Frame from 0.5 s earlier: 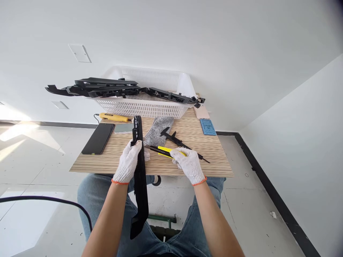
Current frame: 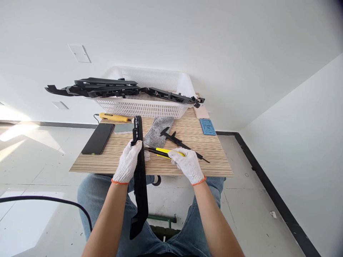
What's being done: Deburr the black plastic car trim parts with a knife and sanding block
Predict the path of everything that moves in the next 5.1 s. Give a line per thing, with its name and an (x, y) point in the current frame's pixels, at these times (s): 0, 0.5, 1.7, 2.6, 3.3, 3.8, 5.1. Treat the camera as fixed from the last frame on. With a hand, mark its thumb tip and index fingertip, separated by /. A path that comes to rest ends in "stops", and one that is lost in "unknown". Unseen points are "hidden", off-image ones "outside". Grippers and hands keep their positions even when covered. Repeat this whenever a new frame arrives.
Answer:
long black plastic trim part: (140, 176) (140, 176) (138, 183) (137, 186) (143, 192) (146, 192) (149, 194)
yellow utility knife: (163, 152) (163, 152) (171, 147) (168, 148) (166, 149) (167, 150) (170, 151)
left hand: (142, 140)/(143, 146) (143, 140)/(142, 146) (150, 148)/(149, 148) (149, 153)/(149, 140) (150, 149)/(149, 141) (147, 144)/(143, 150) (147, 146)/(150, 142)

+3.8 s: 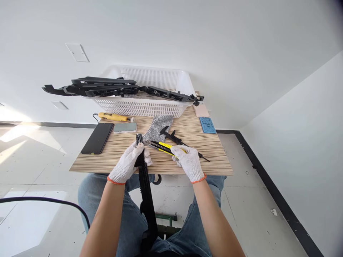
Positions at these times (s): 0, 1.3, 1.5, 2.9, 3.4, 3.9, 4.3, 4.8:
yellow utility knife: (167, 148) (169, 149) (166, 159) (166, 153) (164, 156) (165, 154) (167, 151) (169, 150)
left hand: (146, 143)/(143, 149) (146, 145)/(149, 141) (146, 145)/(150, 140) (146, 143)/(147, 138) (144, 141)/(146, 140) stops
right hand: (170, 147)/(169, 151) (174, 149)/(173, 153) (170, 156)/(169, 159) (169, 154)/(169, 154) (169, 154)/(168, 155) (171, 151)/(170, 153) (172, 149)/(171, 152) (173, 148)/(173, 151)

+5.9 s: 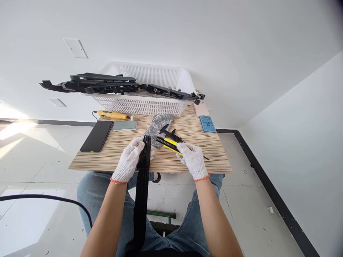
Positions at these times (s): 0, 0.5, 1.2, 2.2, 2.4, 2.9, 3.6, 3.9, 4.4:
yellow utility knife: (172, 145) (172, 144) (165, 153) (165, 155) (166, 153) (165, 154) (164, 158) stops
right hand: (175, 145)/(175, 149) (173, 145)/(173, 149) (171, 150)/(170, 153) (169, 154)/(168, 157) stops

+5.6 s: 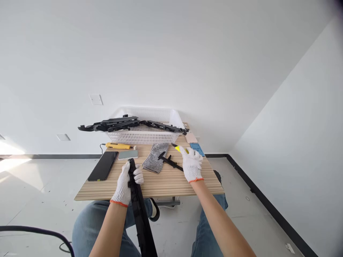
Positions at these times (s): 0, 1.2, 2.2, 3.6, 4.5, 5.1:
long black plastic trim part: (140, 213) (137, 221) (137, 221) (139, 222) (140, 217) (140, 211)
yellow utility knife: (181, 149) (185, 158) stops
gray and white sanding block: (128, 154) (129, 154) (157, 164) (155, 172) (149, 176) (150, 173)
left hand: (131, 163)/(135, 167) (134, 164)/(137, 172) (147, 178)/(144, 176) (146, 176)/(144, 178) (152, 181)/(150, 174) (153, 177)/(151, 173)
right hand: (186, 155)/(180, 148) (133, 162)/(131, 153) (152, 168)/(155, 161) (157, 169)/(159, 159) (155, 171)/(158, 160) (153, 170)/(157, 160)

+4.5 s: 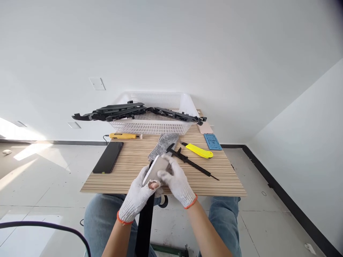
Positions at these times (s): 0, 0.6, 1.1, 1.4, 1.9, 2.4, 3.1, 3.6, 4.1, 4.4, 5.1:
long black plastic trim part: (145, 220) (146, 215) (147, 208) (148, 203) (150, 196) (152, 194) (151, 194) (151, 198) (153, 218) (153, 209) (150, 201)
gray and white sanding block: (156, 171) (156, 168) (162, 168) (159, 157) (146, 170) (147, 170) (155, 165) (151, 169) (165, 155) (172, 160) (162, 169)
left hand: (159, 180)/(157, 169) (159, 176)/(157, 169) (157, 175)/(157, 168) (157, 175)/(157, 169) (155, 176)/(157, 180) (155, 174)/(158, 176) (154, 176)/(157, 171) (156, 176)/(158, 170) (161, 198)/(163, 165) (155, 174)/(152, 175) (151, 166)/(148, 168)
right hand: (162, 167)/(165, 153) (160, 166)/(165, 153) (167, 163)/(166, 155) (163, 161)/(165, 158) (153, 174)/(157, 179) (153, 173)/(155, 177) (155, 169)/(157, 174) (157, 169)/(158, 174) (166, 161)/(168, 162) (179, 162)/(178, 157) (159, 170)/(162, 158)

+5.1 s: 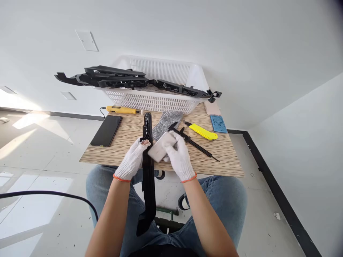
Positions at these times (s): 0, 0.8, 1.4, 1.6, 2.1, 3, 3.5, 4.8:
gray and white sanding block: (162, 146) (158, 146) (154, 153) (158, 146) (161, 141) (157, 145) (159, 144) (156, 147)
left hand: (151, 142)/(147, 144) (147, 142)/(143, 142) (148, 141)/(145, 140) (146, 140)/(144, 139) (145, 140)/(144, 136) (144, 140)/(144, 136) (144, 139)/(144, 131) (140, 138)/(143, 134)
right hand: (159, 147)/(163, 136) (159, 143)/(165, 135) (155, 148)/(160, 138) (159, 145)/(164, 136) (162, 142)/(169, 133) (162, 142)/(163, 140) (162, 140)/(164, 140) (161, 144)/(163, 149)

